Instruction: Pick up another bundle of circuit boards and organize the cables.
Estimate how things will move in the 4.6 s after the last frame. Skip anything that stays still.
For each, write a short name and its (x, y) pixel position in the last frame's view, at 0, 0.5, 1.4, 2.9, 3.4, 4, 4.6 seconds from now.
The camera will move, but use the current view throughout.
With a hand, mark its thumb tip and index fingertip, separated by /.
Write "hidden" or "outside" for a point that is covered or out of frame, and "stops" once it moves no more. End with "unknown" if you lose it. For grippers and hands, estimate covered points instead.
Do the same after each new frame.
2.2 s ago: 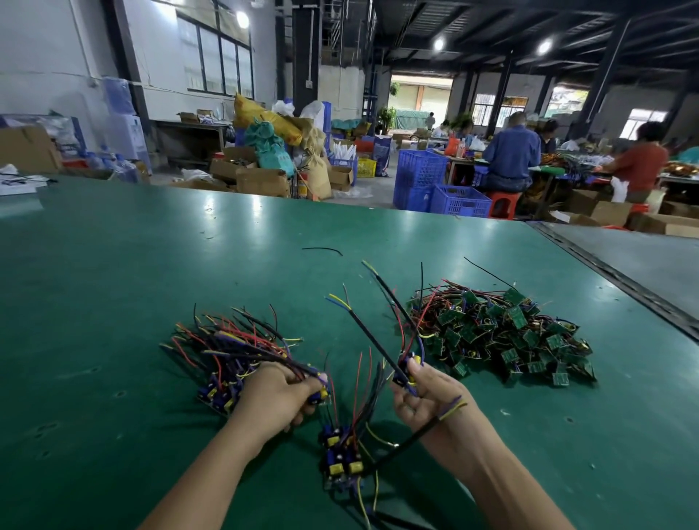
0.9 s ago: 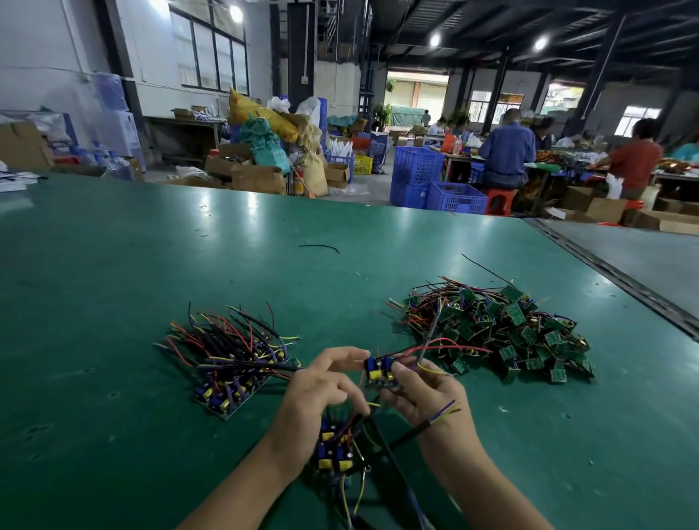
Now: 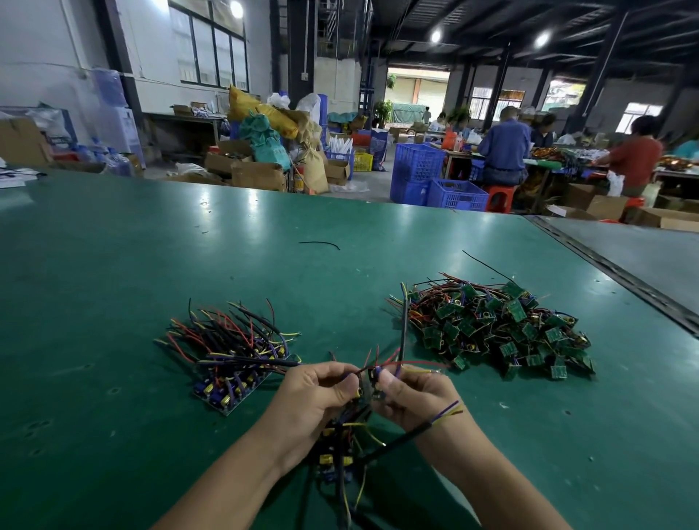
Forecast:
wired circuit board pair: (366, 381) (367, 381) (406, 378) (489, 410) stops
wired circuit board pair: hidden hidden hidden (369, 386) (379, 390) (387, 376) (376, 381)
left hand: (363, 386)/(370, 380) (351, 363)/(344, 369) (331, 343)/(347, 368) (361, 376)/(349, 333) (368, 391)/(371, 388) (356, 404)/(379, 398) (371, 383)/(370, 383)
right hand: (375, 383)/(366, 385) (380, 394)/(376, 379) (372, 375)/(382, 383) (380, 374)/(372, 368) (387, 376)/(377, 381) (401, 370)/(398, 361) (381, 378)/(378, 369)

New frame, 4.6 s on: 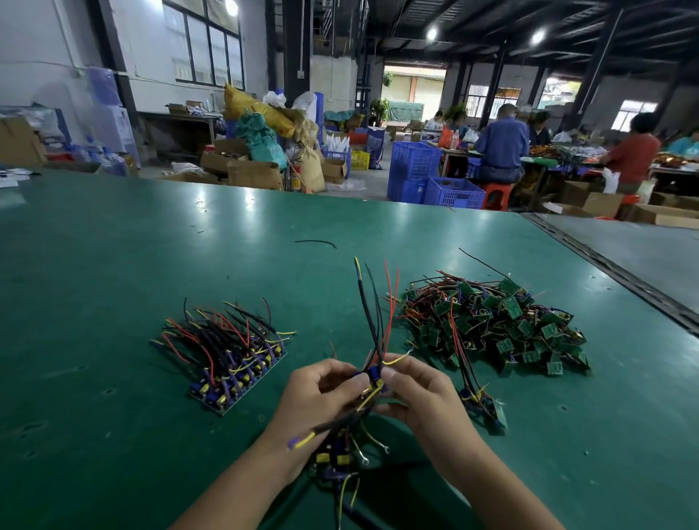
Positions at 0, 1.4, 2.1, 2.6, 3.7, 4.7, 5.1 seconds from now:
wired circuit board pair: (484, 407) (484, 407) (484, 407) (484, 407) (484, 407) (467, 385) (450, 358)
wired circuit board pair: (372, 379) (369, 387) (364, 397) (381, 390) (471, 355) (473, 378) (461, 358)
left hand: (368, 381)/(366, 381) (359, 370)/(355, 373) (366, 386)/(347, 393) (363, 361)/(361, 359) (344, 358)/(343, 363) (341, 368)/(338, 361) (343, 371)/(340, 368)
right hand: (377, 375)/(374, 367) (378, 374)/(377, 361) (333, 417)/(351, 365) (357, 382)/(348, 362) (465, 362)/(450, 359) (452, 396)/(450, 354) (436, 367)/(431, 324)

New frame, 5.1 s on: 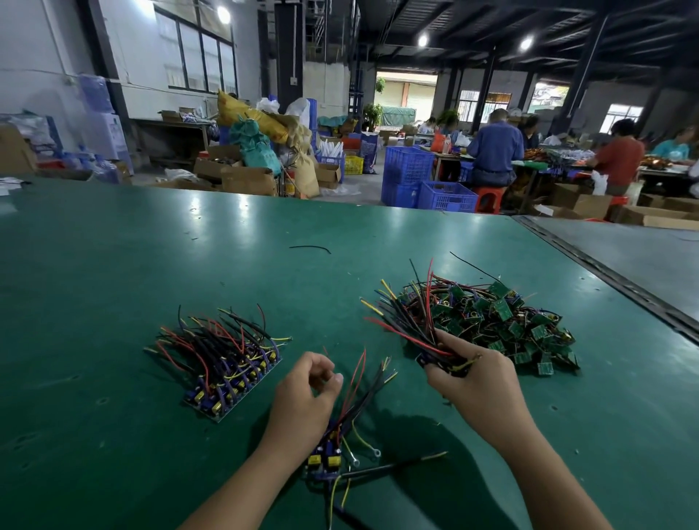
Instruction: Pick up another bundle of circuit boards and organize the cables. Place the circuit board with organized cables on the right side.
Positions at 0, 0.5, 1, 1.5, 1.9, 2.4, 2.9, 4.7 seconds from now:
wired circuit board pair: (439, 361) (488, 251) hidden hidden hidden hidden hidden hidden
wired circuit board pair: (452, 361) (488, 252) hidden hidden hidden hidden hidden hidden
circuit board panel with cables: (324, 456) (324, 456) (324, 456) (324, 456) (325, 445) (344, 364) (350, 355) (368, 395)
left hand: (338, 376)/(334, 373) (340, 374)/(337, 370) (339, 373)/(335, 366) (312, 368)/(319, 364) (316, 378)/(321, 371) (339, 370)/(334, 365) (347, 370)/(342, 362) (372, 406)/(375, 390)
right hand: (428, 370)/(423, 327) (479, 266)/(490, 257) (416, 297)/(439, 282) (404, 321)/(402, 303) (362, 404)/(357, 394) (398, 378)/(401, 350) (373, 376)/(365, 378) (384, 387)/(375, 389)

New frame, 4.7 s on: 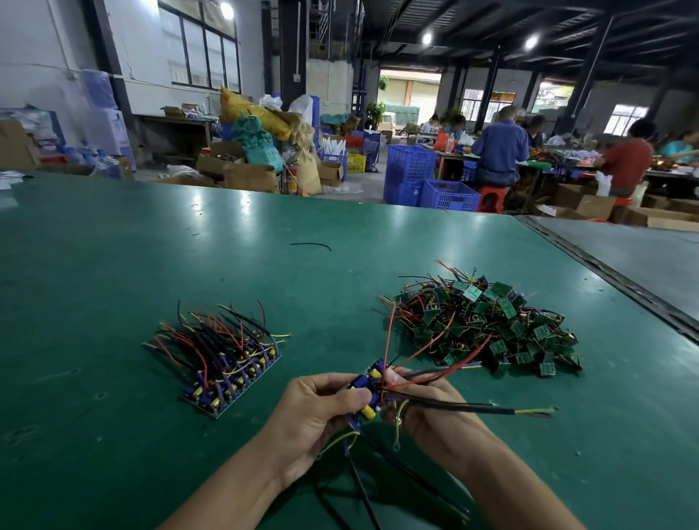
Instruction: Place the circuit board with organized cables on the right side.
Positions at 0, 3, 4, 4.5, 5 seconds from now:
circuit board panel with cables: (368, 393) (352, 381) (278, 333) (300, 342) (340, 367)
wired circuit board pair: hidden (388, 361) (357, 408) stops
left hand: (371, 404)/(375, 388) (349, 369)/(358, 367) (269, 325)/(278, 322) (297, 336)/(304, 341) (335, 361)/(339, 364)
right hand: (384, 386)/(375, 387) (391, 352)/(381, 369) (394, 393)/(428, 419) (391, 383)/(378, 393) (380, 414)/(368, 425)

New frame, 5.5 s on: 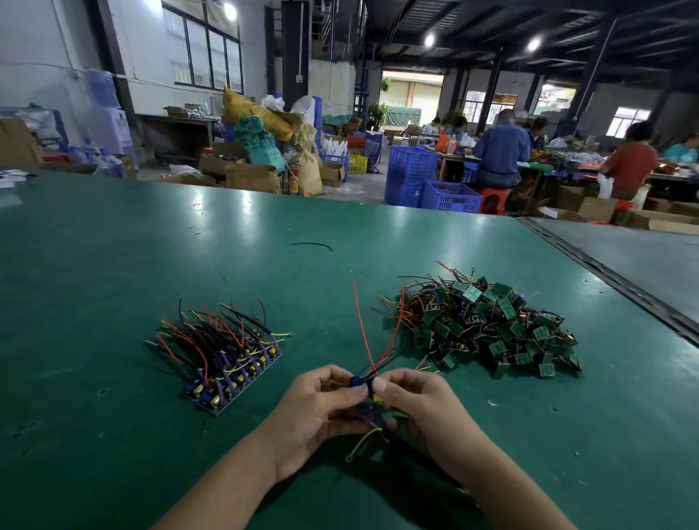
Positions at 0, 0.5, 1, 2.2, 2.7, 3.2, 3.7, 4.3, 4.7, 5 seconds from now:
circuit board panel with cables: (368, 390) (366, 402) (368, 394) (363, 380) (375, 369) (414, 355) (406, 393) hidden hidden hidden
wired circuit board pair: hidden hidden hidden hidden hidden (342, 405) (319, 385) (341, 366) (360, 384) (365, 387)
left hand: (369, 393)/(364, 388) (366, 401)/(367, 398) (356, 385)/(359, 383) (374, 392)/(344, 359) (348, 368)/(343, 350) (343, 372)/(344, 361) (337, 377)/(326, 379) (332, 359)/(334, 345) (361, 391)/(349, 372) (367, 386)/(370, 381)
right hand: (369, 388)/(367, 395) (366, 399)/(364, 405) (380, 384)/(380, 385) (369, 386)/(387, 383) (362, 396)/(385, 351) (405, 374)/(415, 334) (401, 403)/(404, 348) (395, 363)/(386, 361) (358, 389)/(358, 384) (365, 386)/(368, 391)

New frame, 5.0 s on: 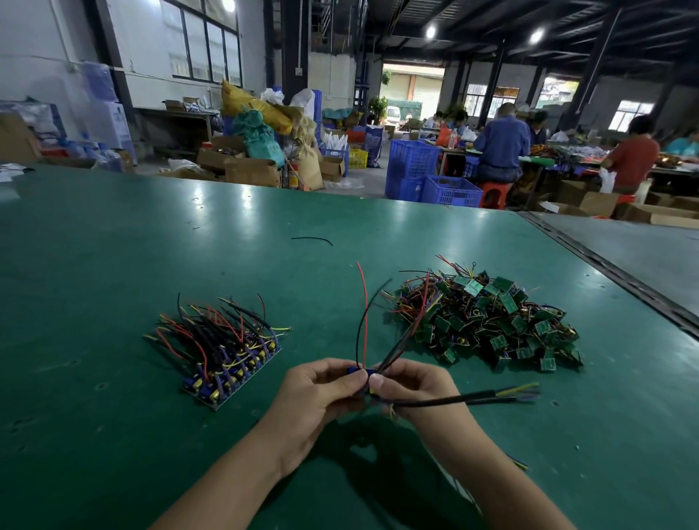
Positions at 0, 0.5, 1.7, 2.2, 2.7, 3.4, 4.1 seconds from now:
wired circuit board pair: (364, 380) (364, 379) (368, 382) (367, 380) (369, 365) (377, 335) (405, 340)
left hand: (366, 379)/(368, 375) (362, 382)/(359, 374) (363, 383)/(359, 378) (362, 379)/(369, 381) (344, 368)/(364, 355) (329, 349)/(327, 335) (353, 358)/(373, 362)
right hand: (364, 380)/(366, 385) (386, 354)/(382, 362) (355, 392)/(365, 398) (372, 380)/(369, 389) (391, 364)/(389, 341) (421, 348)/(422, 318) (398, 355)/(400, 314)

